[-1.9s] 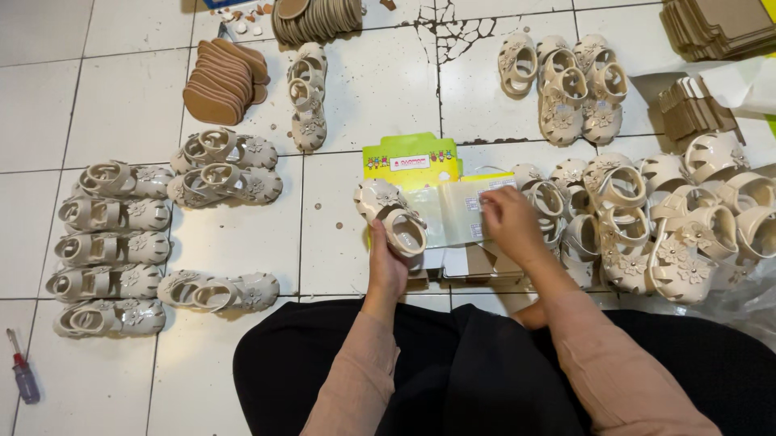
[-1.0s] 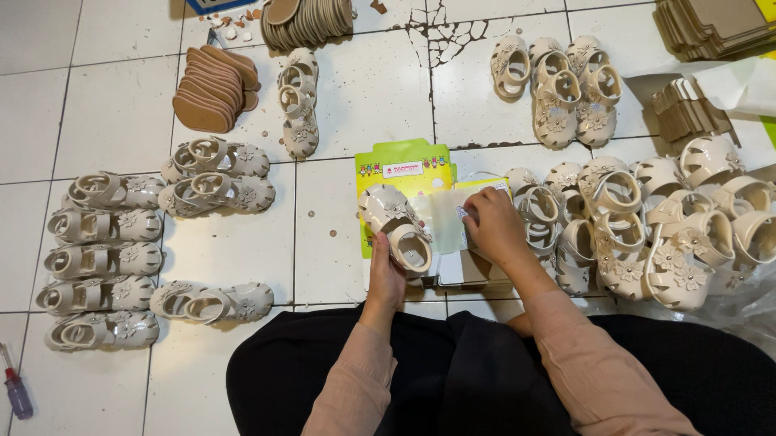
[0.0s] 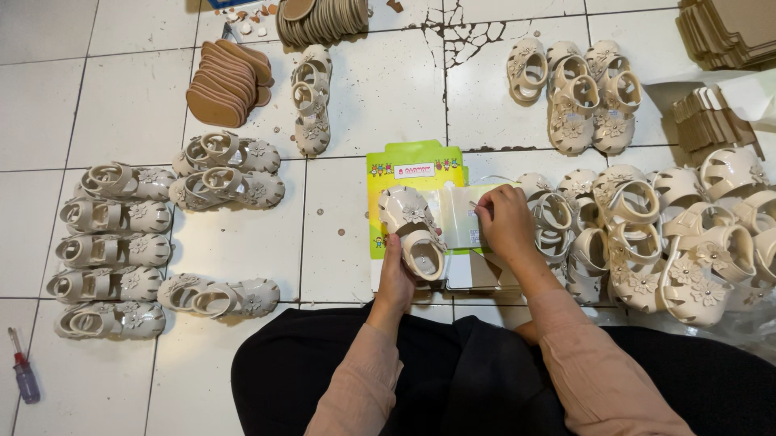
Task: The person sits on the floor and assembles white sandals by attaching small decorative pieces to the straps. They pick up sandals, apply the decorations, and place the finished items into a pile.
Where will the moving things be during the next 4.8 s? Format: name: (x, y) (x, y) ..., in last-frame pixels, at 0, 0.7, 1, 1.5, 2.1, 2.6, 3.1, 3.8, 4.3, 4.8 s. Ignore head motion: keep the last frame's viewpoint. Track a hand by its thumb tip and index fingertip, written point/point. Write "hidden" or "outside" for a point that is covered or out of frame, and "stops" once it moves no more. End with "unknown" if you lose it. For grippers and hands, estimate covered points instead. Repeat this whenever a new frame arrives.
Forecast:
white sandal with flower decorations: (412, 233) (415, 233) (427, 234) (423, 236) (420, 236) (421, 239) (422, 243) (413, 225) (380, 139) (355, 81)
left hand: (391, 233)/(420, 223) (393, 232)/(426, 223) (403, 234)/(429, 226) (397, 237)/(423, 226) (396, 237)/(423, 225) (395, 237)/(421, 228) (398, 235)/(421, 229) (396, 223)/(410, 212) (341, 195)/(358, 184) (363, 204)/(373, 197)
right hand: (476, 211)/(484, 209) (477, 204)/(484, 199) (452, 234)/(441, 230) (449, 242)/(436, 236) (447, 244)/(433, 237) (452, 246)/(434, 244) (447, 251)/(441, 253) (453, 244)/(436, 221) (410, 151)/(407, 154) (367, 106)/(362, 92)

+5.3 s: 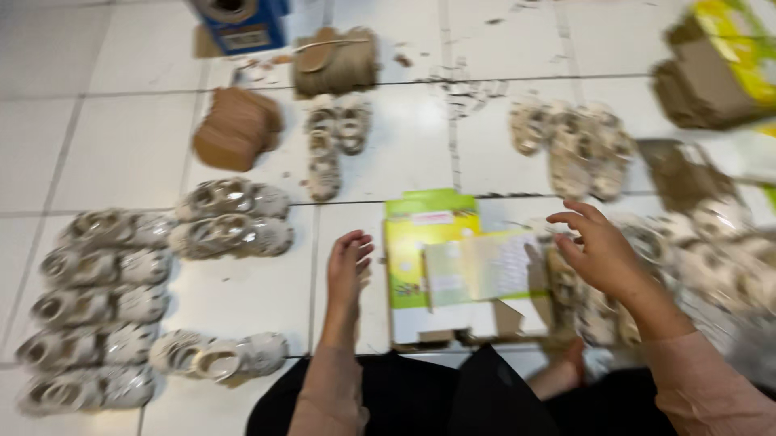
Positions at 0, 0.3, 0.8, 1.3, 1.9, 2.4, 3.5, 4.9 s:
white sandal with flower decorations: (620, 249) (620, 249) (601, 243) (592, 225) (592, 198) (622, 189) (419, 273) (425, 281)
white sandal with flower decorations: (635, 312) (635, 312) (635, 312) (635, 312) (609, 270) (602, 270) (607, 255) (607, 255)
left hand: (357, 242)/(363, 233) (413, 284)/(417, 274) (398, 288)/(402, 280) (404, 288)/(408, 280) (406, 287)/(412, 280) (407, 287)/(413, 281) (388, 267)/(413, 252) (393, 273)/(423, 259)
right hand: (554, 239)/(547, 222) (570, 276)/(571, 263) (580, 241)/(587, 233) (575, 230)/(584, 231) (616, 213)/(611, 204) (647, 207)/(638, 198) (487, 255)/(484, 242) (479, 253)/(479, 249)

